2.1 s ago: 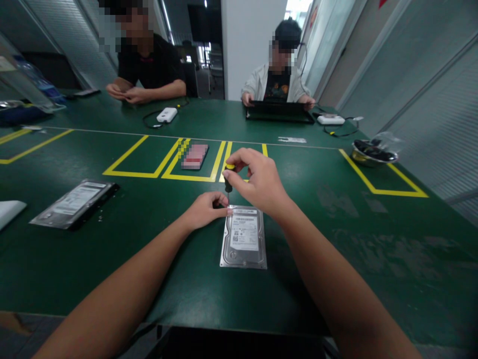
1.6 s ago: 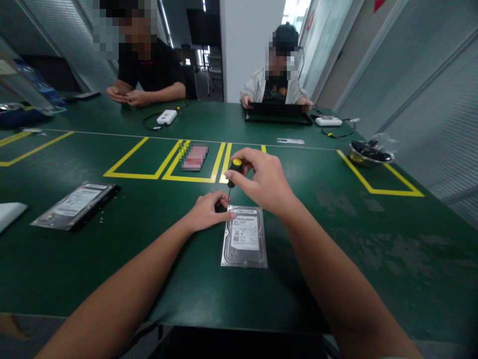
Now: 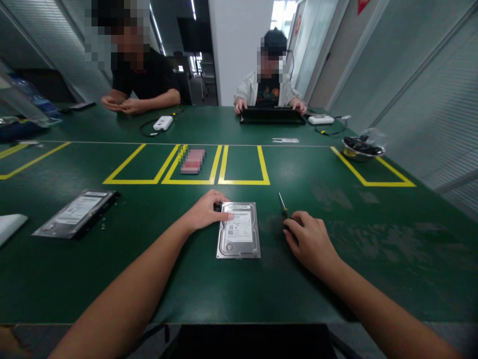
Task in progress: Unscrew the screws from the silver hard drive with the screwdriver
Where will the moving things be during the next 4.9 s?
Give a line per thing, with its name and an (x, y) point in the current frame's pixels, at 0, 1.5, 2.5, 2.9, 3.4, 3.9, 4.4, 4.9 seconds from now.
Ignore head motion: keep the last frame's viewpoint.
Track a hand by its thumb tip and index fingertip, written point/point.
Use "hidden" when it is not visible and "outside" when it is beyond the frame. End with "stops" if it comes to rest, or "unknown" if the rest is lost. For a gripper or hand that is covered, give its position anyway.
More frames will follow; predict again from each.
left hand: (234, 217)/(232, 205) (153, 212)/(152, 211) (112, 227)/(103, 237) (111, 224)/(106, 236) (108, 222)/(102, 231) (106, 222)/(101, 224) (121, 211)/(113, 216) (217, 194)/(216, 197)

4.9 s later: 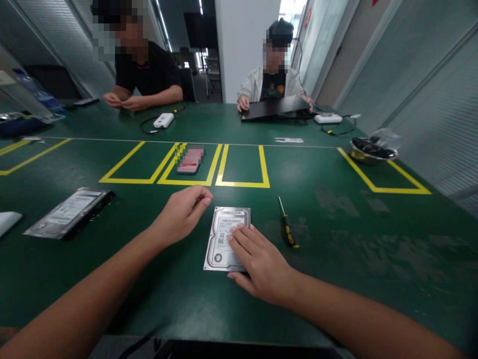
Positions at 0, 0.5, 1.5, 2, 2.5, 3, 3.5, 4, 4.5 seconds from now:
black and yellow screwdriver: (286, 227) (286, 227) (286, 227) (286, 227) (286, 227) (286, 227) (286, 227) (286, 227) (283, 215)
left hand: (209, 199)/(208, 202) (237, 213)/(238, 213) (250, 205)/(249, 209) (250, 207)/(249, 209) (248, 208)/(250, 209) (245, 205)/(246, 205) (234, 215)/(236, 214) stops

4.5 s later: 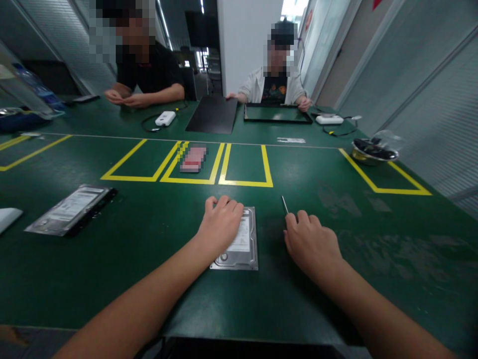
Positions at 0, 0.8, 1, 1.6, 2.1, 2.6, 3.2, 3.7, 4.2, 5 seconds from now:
black and yellow screwdriver: (288, 213) (306, 205) (307, 189) (290, 168) (270, 180) (271, 180) (270, 181) (268, 180) (266, 182) (264, 187)
left hand: (237, 212)/(240, 213) (240, 212)/(240, 213) (240, 212)/(240, 213) (240, 212)/(243, 211) (243, 213)/(251, 210) (243, 214)/(252, 210) (243, 214)/(253, 210) (243, 215)/(252, 211) (244, 215)/(253, 210) (247, 210)/(249, 211)
right hand: (290, 228)/(291, 226) (302, 209)/(305, 198) (304, 190)/(307, 181) (287, 165)/(294, 145) (267, 182)/(271, 162) (269, 181)/(272, 161) (267, 183)/(271, 163) (265, 181)/(268, 163) (263, 180)/(264, 168) (265, 179)/(263, 175)

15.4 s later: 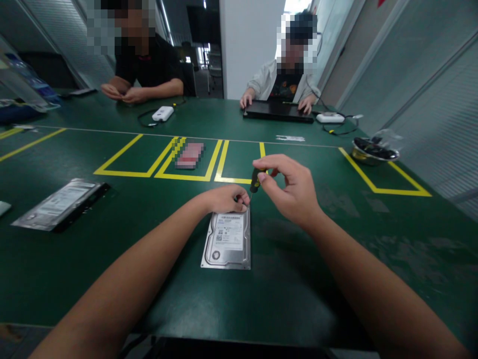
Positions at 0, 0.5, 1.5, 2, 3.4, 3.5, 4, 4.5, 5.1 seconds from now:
black and yellow screwdriver: (255, 182) (255, 182) (257, 182) (257, 182) (278, 229) (278, 229) (276, 223) (278, 218) (278, 218)
left hand: (245, 211)/(246, 207) (245, 211)/(246, 207) (245, 211)/(246, 207) (245, 210)/(246, 206) (219, 271)/(241, 258) (221, 269)/(243, 255) (227, 261)/(247, 247) (226, 261)/(247, 245) (137, 210)/(130, 200)
right hand: (260, 176)/(253, 169) (261, 176)/(254, 167) (257, 175)/(259, 170) (256, 176)/(262, 171) (280, 249)/(275, 245) (277, 250)/(274, 244) (273, 249)/(270, 244) (271, 245)/(268, 239) (275, 243)/(271, 240)

